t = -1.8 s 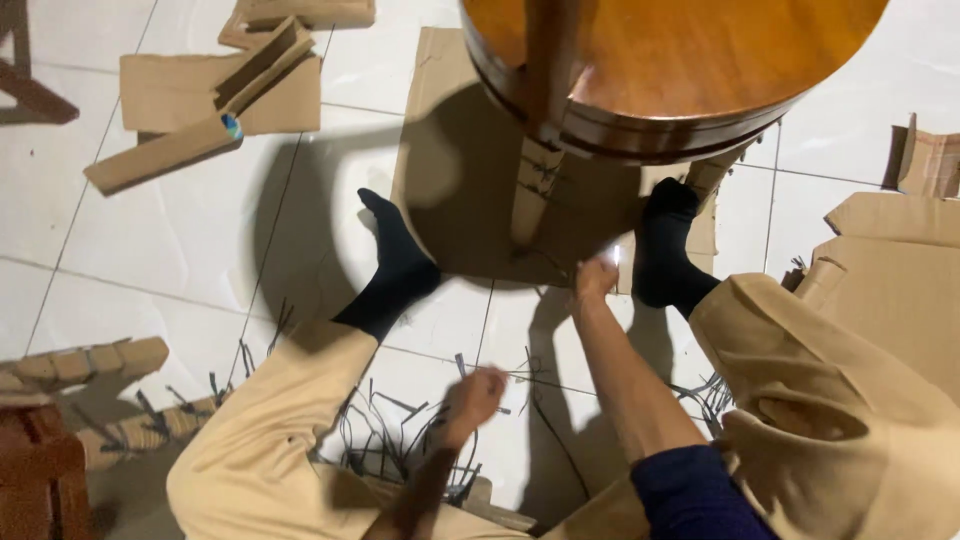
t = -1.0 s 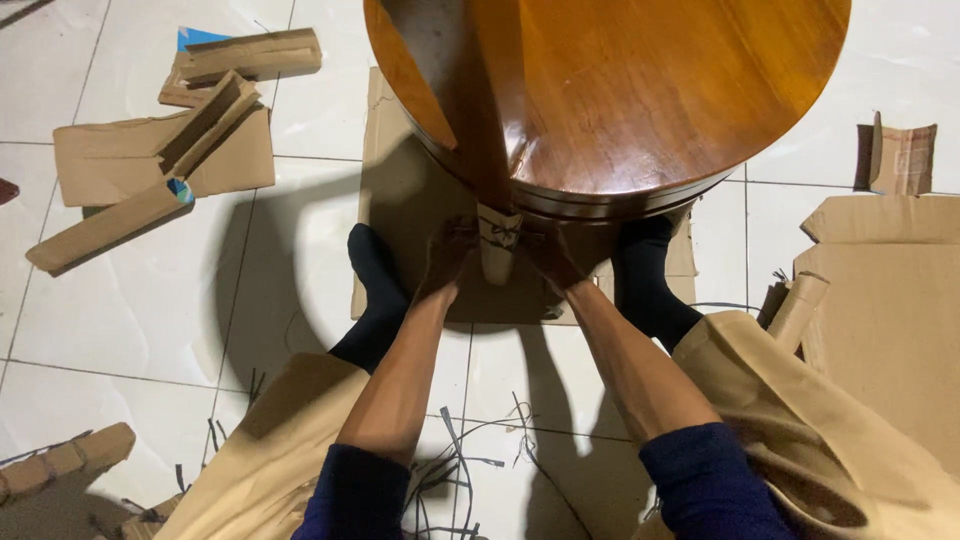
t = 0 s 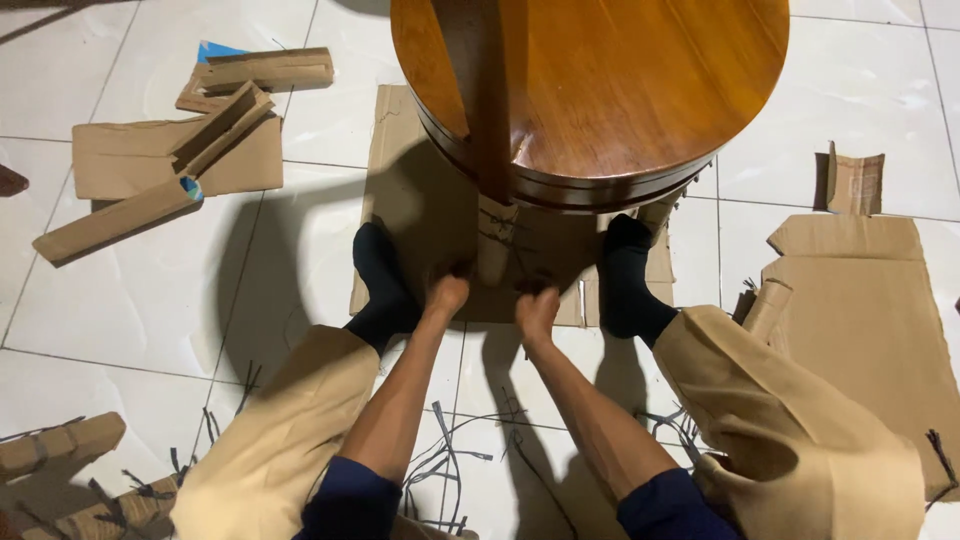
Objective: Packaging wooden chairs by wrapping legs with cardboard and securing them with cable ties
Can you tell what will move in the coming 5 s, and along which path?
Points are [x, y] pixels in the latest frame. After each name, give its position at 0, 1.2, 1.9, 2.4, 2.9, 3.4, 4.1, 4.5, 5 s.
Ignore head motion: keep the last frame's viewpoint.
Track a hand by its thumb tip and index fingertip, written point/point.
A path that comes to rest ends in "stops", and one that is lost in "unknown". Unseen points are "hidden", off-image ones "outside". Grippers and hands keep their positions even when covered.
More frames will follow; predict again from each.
black tie strip: [499, 247] [501, 282] [499, 270] [498, 263] [494, 267] [511, 260] [501, 271] [496, 282] [497, 279]
left hand: [467, 282]/[462, 286] [498, 292]/[499, 289] [484, 281]/[476, 292] [467, 274]/[470, 279] [459, 279]/[457, 275] [476, 291]/[479, 298] [490, 286]/[475, 286] [491, 281]/[481, 281] [483, 295]/[477, 290]
right hand: [521, 298]/[534, 297] [509, 297]/[508, 295] [512, 294]/[515, 289] [533, 293]/[533, 295] [538, 263]/[535, 257] [553, 257]/[546, 253] [508, 300]/[517, 308] [502, 306]/[500, 305] [510, 307]/[532, 298]

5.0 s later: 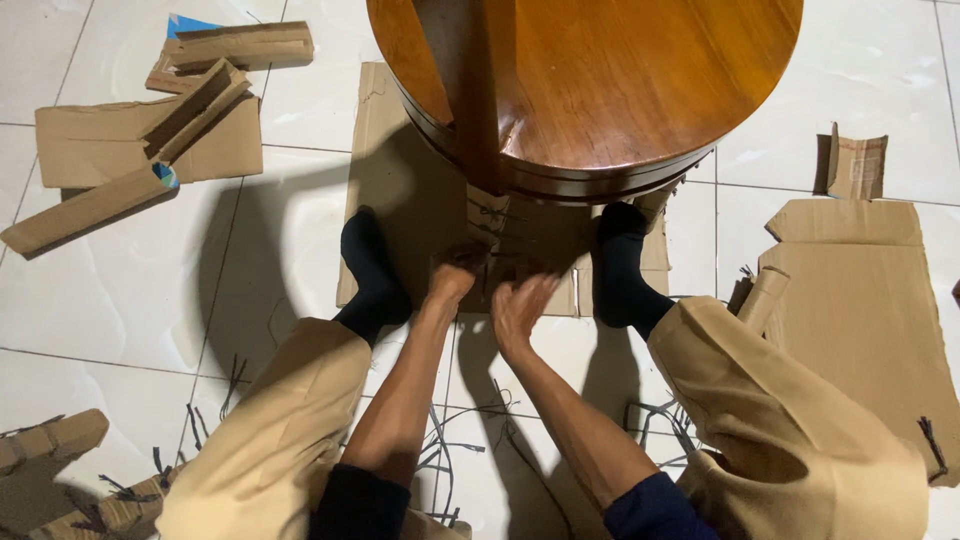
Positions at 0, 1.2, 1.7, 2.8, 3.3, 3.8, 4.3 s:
left hand: [475, 275]/[470, 270] [470, 269]/[474, 280] [472, 270]/[477, 279] [475, 266]/[478, 266] [466, 273]/[472, 275] [465, 271]/[467, 284] [457, 269]/[461, 273]
right hand: [504, 287]/[525, 277] [502, 268]/[509, 279] [507, 283]/[513, 295] [493, 268]/[507, 273] [501, 269]/[505, 277] [506, 276]/[501, 281] [528, 289]/[531, 289]

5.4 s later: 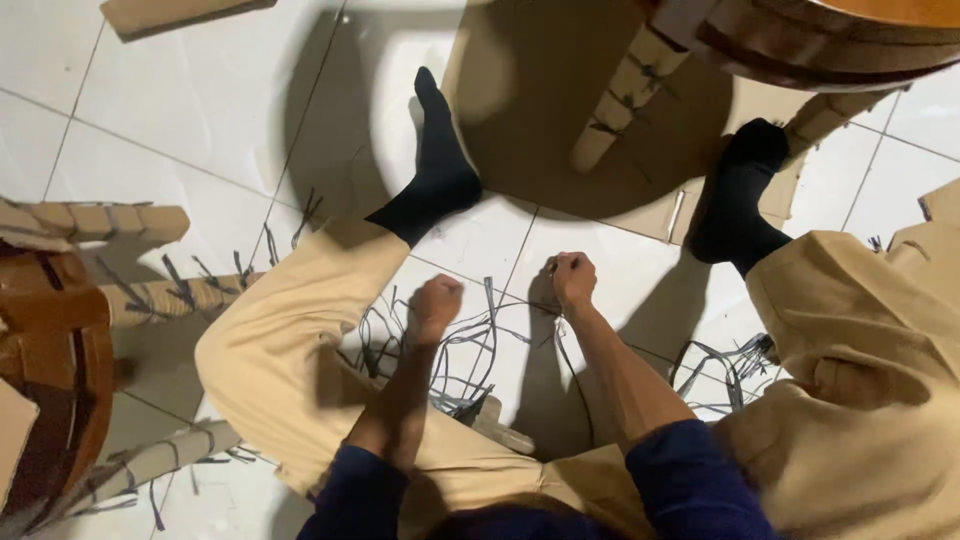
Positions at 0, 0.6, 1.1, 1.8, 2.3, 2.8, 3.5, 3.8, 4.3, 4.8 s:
black tie strip: [489, 300] [497, 273] [574, 236] [564, 214] [564, 215] [567, 213] [572, 202] [559, 206] [563, 199] [557, 197]
left hand: [460, 287]/[459, 290] [504, 285]/[504, 286] [527, 191]/[523, 205] [525, 200]/[517, 202] [530, 226]/[525, 230] [572, 223]/[562, 237] [572, 200]/[558, 195] [524, 231]/[521, 228] [522, 179]/[536, 176] [522, 224]/[521, 225]
right hand: [562, 257]/[557, 263] [513, 265]/[506, 273] [652, 215]/[650, 205] [602, 204]/[598, 227] [599, 225]/[597, 236] [579, 223]/[578, 226] [588, 223]/[584, 231] [588, 238]/[585, 242] [617, 217]/[615, 211] [624, 181]/[617, 166]

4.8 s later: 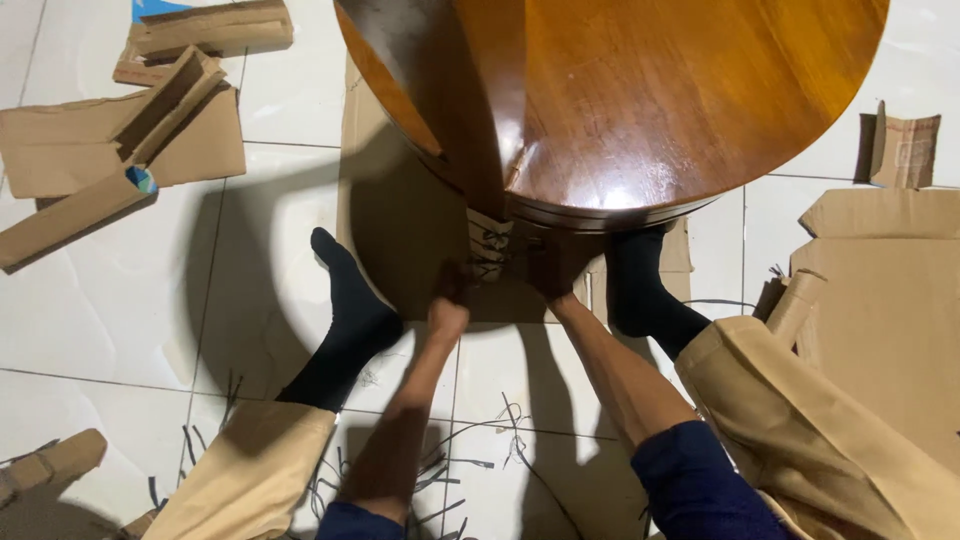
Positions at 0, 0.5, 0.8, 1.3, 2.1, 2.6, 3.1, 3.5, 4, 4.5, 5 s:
black tie strip: [487, 273] [495, 269] [485, 272] [490, 275] [490, 271] [493, 270] [492, 273] [490, 276] [493, 273] [494, 271] [500, 257]
left hand: [462, 305]/[461, 306] [488, 271]/[478, 269] [497, 276]/[477, 273] [492, 270]/[480, 273] [492, 272]/[482, 269] [487, 270]/[481, 267] [486, 273]/[481, 274] [477, 278]/[475, 283] [492, 281]/[482, 272] [486, 280]/[479, 276] [452, 301]/[452, 302]
right hand: [544, 244]/[533, 231] [518, 275]/[525, 250] [502, 284]/[503, 292] [498, 304]/[497, 305] [493, 293]/[502, 298] [510, 280]/[508, 291] [504, 280]/[507, 291] [499, 306]/[510, 307] [499, 288]/[507, 288] [521, 280]/[522, 295] [544, 295]/[543, 296]

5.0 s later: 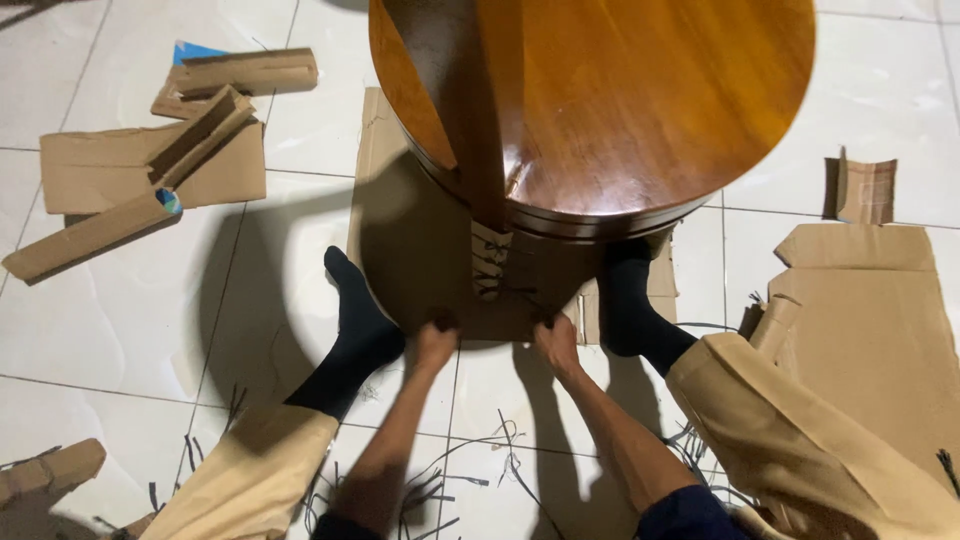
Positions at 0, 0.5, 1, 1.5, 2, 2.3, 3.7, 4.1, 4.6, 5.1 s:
round-seat wooden chair: [582, 112] [582, 112] [582, 112] [614, 53] [591, 45] [587, 22] [580, 50] [596, 56] [605, 58] [572, 45]
left hand: [454, 332]/[453, 333] [325, 342]/[326, 333] [258, 409]/[255, 377] [475, 241]/[435, 222] [501, 233]/[487, 181] [491, 228]/[476, 144] [427, 206]/[409, 172] [552, 168]/[493, 203] [553, 146]/[435, 130] [464, 113]/[369, 77]
right hand: [541, 327]/[540, 328] [548, 327]/[550, 314] [669, 268]/[668, 256] [752, 157]/[775, 100] [713, 186]/[740, 100] [698, 163]/[723, 89] [770, 107]/[746, 106] [779, 99]/[735, 123] [782, 98]/[737, 121] [690, 158]/[680, 166]

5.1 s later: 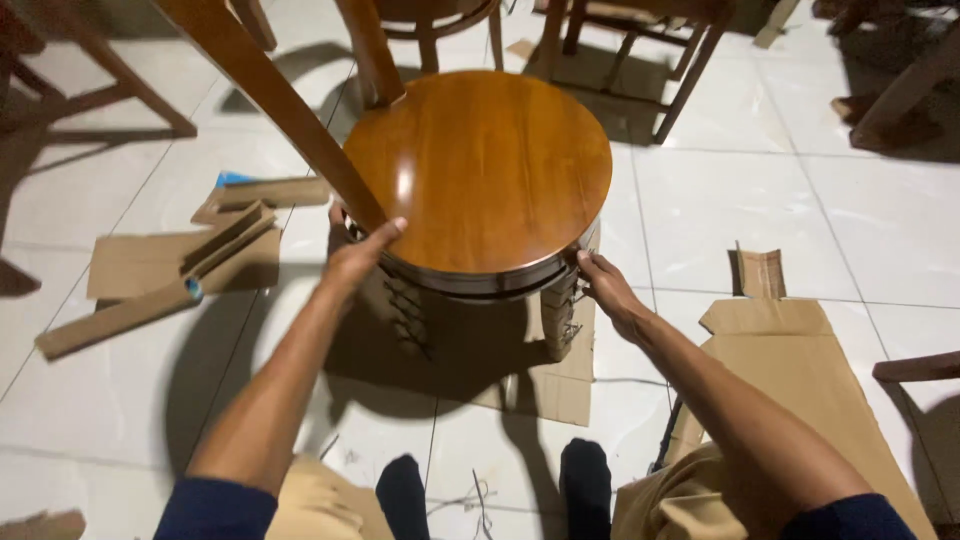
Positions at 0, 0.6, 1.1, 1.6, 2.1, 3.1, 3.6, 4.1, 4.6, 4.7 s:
round-seat wooden chair: [477, 183] [473, 195] [477, 193] [475, 194] [470, 197] [470, 197] [469, 182] [478, 188] [444, 216] [440, 214]
left hand: [413, 222]/[354, 202] [402, 228]/[344, 212] [400, 226]/[347, 217] [392, 223]/[334, 211] [396, 235]/[358, 219] [445, 249]/[420, 235] [389, 212]/[348, 226] [374, 215]/[337, 231] [344, 209]/[308, 231] [335, 209]/[300, 228]
right hand: [579, 252]/[584, 259] [631, 315]/[632, 304] [587, 302]/[589, 284] [606, 306]/[607, 295] [609, 308]/[609, 297] [632, 315]/[632, 303] [584, 168]/[589, 195] [567, 184]/[584, 217] [518, 248]/[536, 275] [520, 246]/[539, 272]

